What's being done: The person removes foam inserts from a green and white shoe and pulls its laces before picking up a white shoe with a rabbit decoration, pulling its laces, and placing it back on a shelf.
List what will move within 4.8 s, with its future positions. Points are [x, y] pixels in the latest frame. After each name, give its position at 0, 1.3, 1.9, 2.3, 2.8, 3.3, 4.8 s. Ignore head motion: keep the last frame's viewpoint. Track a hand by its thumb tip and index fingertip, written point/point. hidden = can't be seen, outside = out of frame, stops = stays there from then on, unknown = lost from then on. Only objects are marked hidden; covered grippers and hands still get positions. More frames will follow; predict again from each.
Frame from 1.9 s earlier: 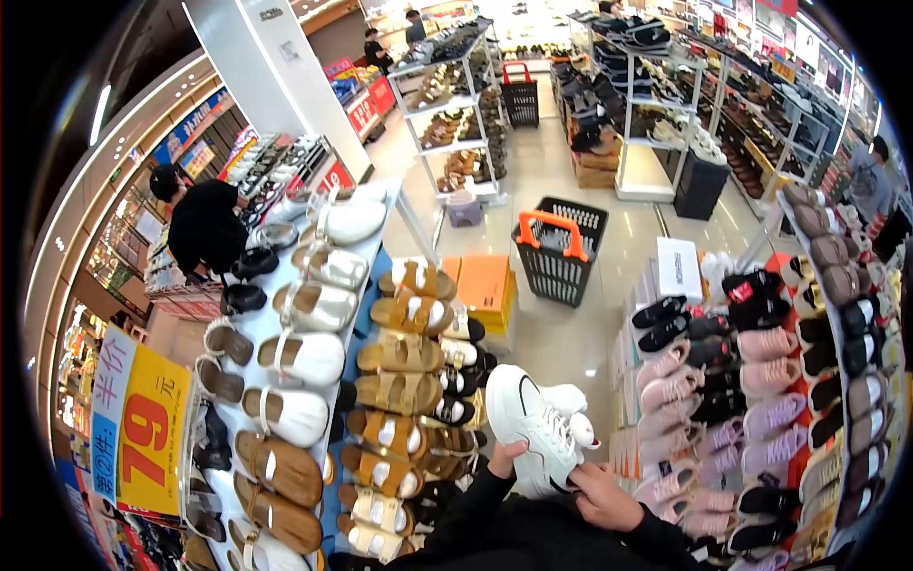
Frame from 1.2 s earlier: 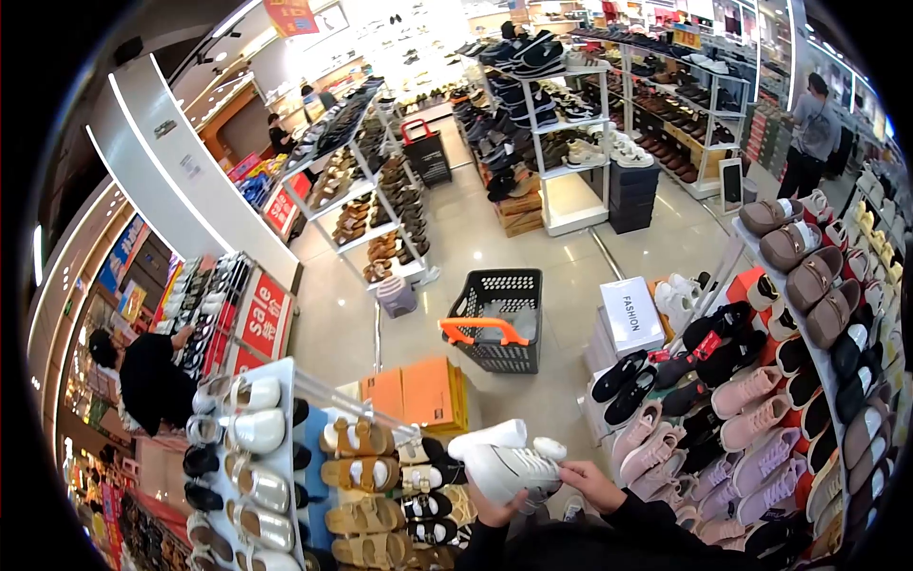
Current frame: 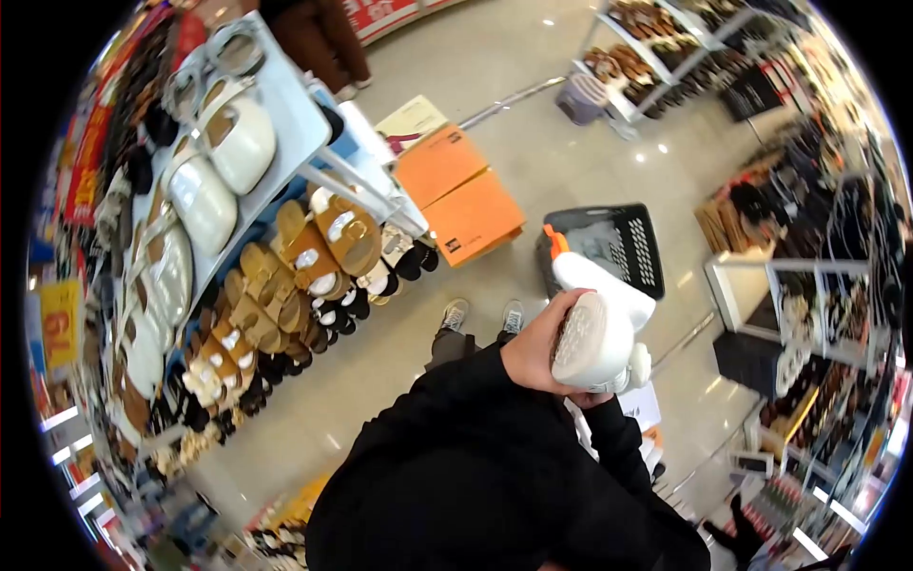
white sneaker with dark trim and red rabbit decoration: [596, 345] [289, 472] [240, 504] [210, 504] [236, 520] [231, 546] [204, 535]
long white foam shoe insert: [605, 285] [251, 481] [229, 507] [203, 488] [196, 514] [207, 542] hidden
left hand: [579, 391]/[587, 289] [276, 500]/[259, 485] [245, 512]/[237, 511] [213, 506]/[203, 506] [245, 541]/[246, 536] [239, 560]/[239, 557] [203, 541]/[211, 539]
right hand: [606, 343]/[574, 331] [301, 440]/[291, 417] [212, 463]/[219, 456] [200, 485]/[197, 478] [194, 509]/[188, 511] [207, 539]/[201, 541] [200, 533]/[199, 530]

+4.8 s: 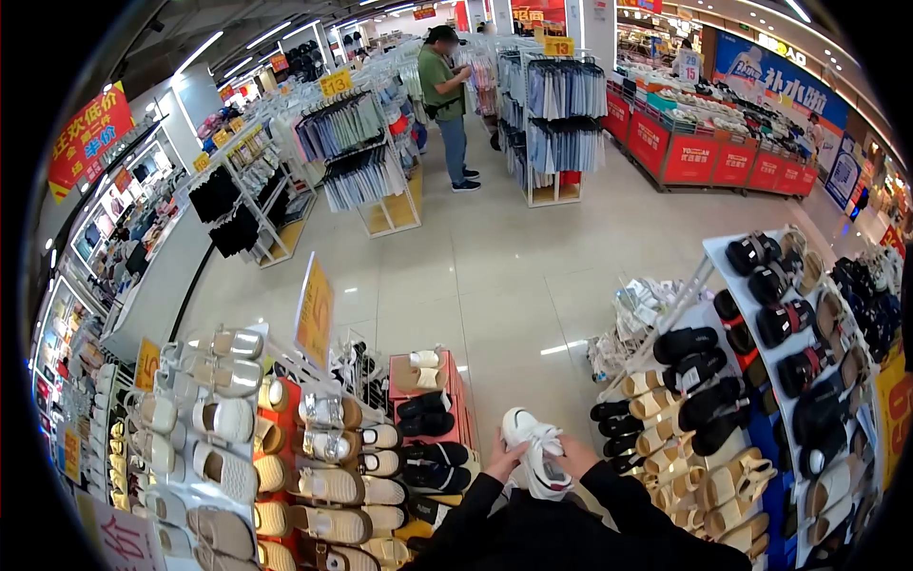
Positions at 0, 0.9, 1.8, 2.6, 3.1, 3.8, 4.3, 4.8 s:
white sneaker with dark trim and red rabbit decoration: [536, 453] [490, 204] [358, 206] [286, 213] [254, 256] [195, 289] [175, 340] [146, 390]
right hand: [549, 453]/[553, 437] [509, 237]/[512, 234] [361, 88]/[358, 84] [310, 208]/[314, 223] [277, 250]/[273, 263] [211, 301]/[214, 313] [190, 341]/[191, 354] [141, 398]/[141, 409]

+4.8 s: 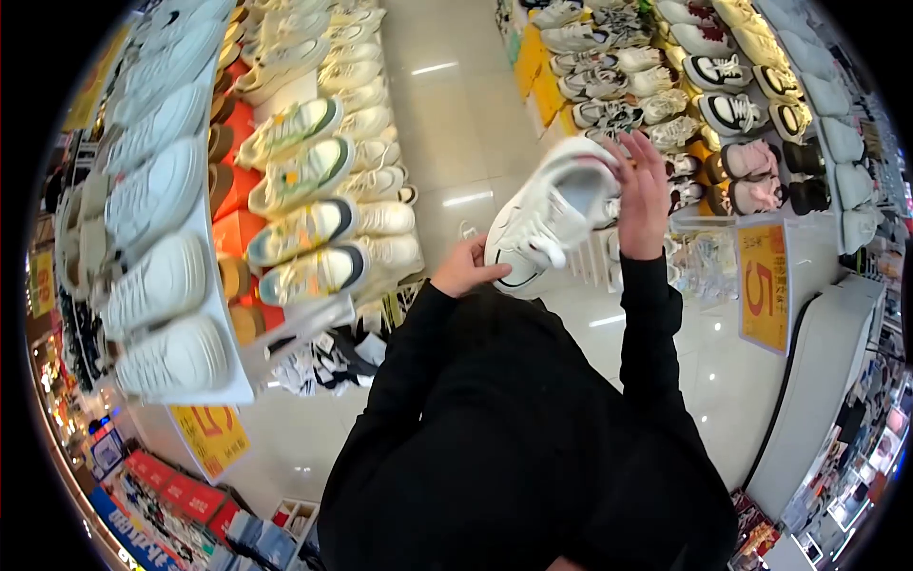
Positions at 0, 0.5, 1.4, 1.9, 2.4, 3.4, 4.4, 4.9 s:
white sneaker with dark trim and red rabbit decoration: [549, 214] [377, 66] [286, 77] [288, 71] [288, 71] hidden hidden hidden
white sneaker with blue lining and rabbit ears: hidden hidden [288, 40] [288, 40] [290, 39] outside outside outside
left hand: [508, 263]/[511, 241] [428, 115]/[423, 108] [311, 102]/[315, 105] [351, 38]/[355, 44] [305, 25]/[313, 26] outside outside outside
right hand: [641, 174]/[636, 139] [525, 146]/[514, 145] [545, 15]/[537, 19] [495, 12]/[491, 17] outside outside outside outside

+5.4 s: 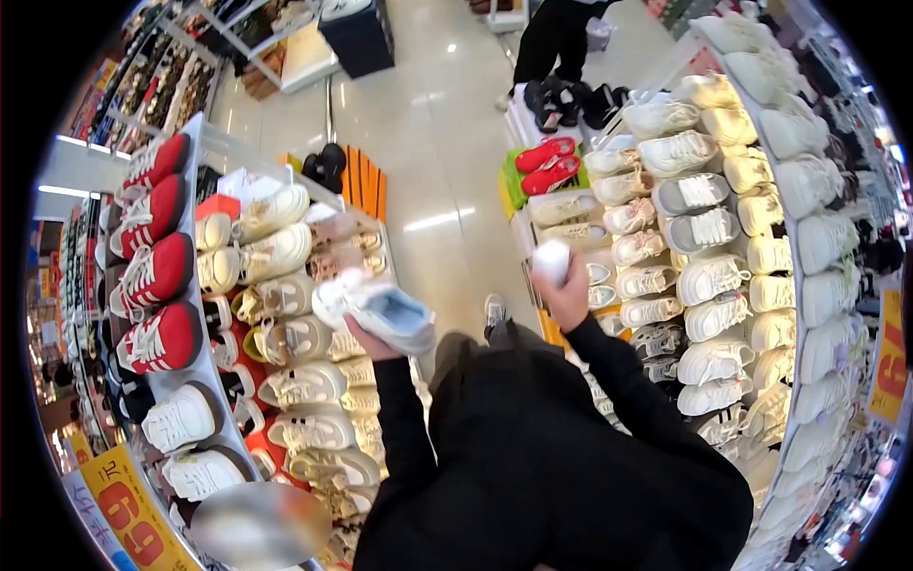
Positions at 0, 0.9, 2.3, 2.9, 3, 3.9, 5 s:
white sneaker with blue lining and rabbit ears: [377, 311] [371, 88] outside outside outside outside [209, 35]
small white foam roll: [551, 261] hidden outside outside outside hidden [182, 47]
left hand: [342, 316]/[368, 285] [342, 85]/[377, 79] outside outside outside outside [198, 31]/[189, 46]
right hand: [535, 274]/[554, 251] [414, 66]/[410, 69] outside outside outside outside [216, 43]/[210, 50]

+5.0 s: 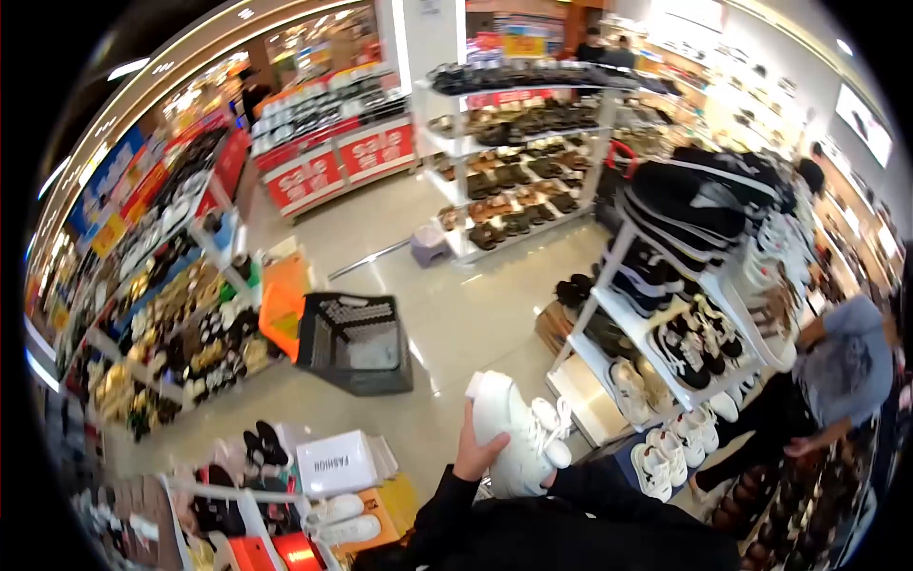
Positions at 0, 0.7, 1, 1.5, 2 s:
white sneaker with blue lining and rabbit ears: [516, 435] [420, 429] [422, 452] outside outside
small white foam roll: [476, 385] [336, 386] [332, 437] outside outside
left hand: [509, 434]/[488, 393] [329, 404]/[349, 393] [328, 457]/[344, 438] outside outside
right hand: [510, 441]/[500, 422] [439, 429]/[419, 436] [455, 459]/[438, 470] outside outside

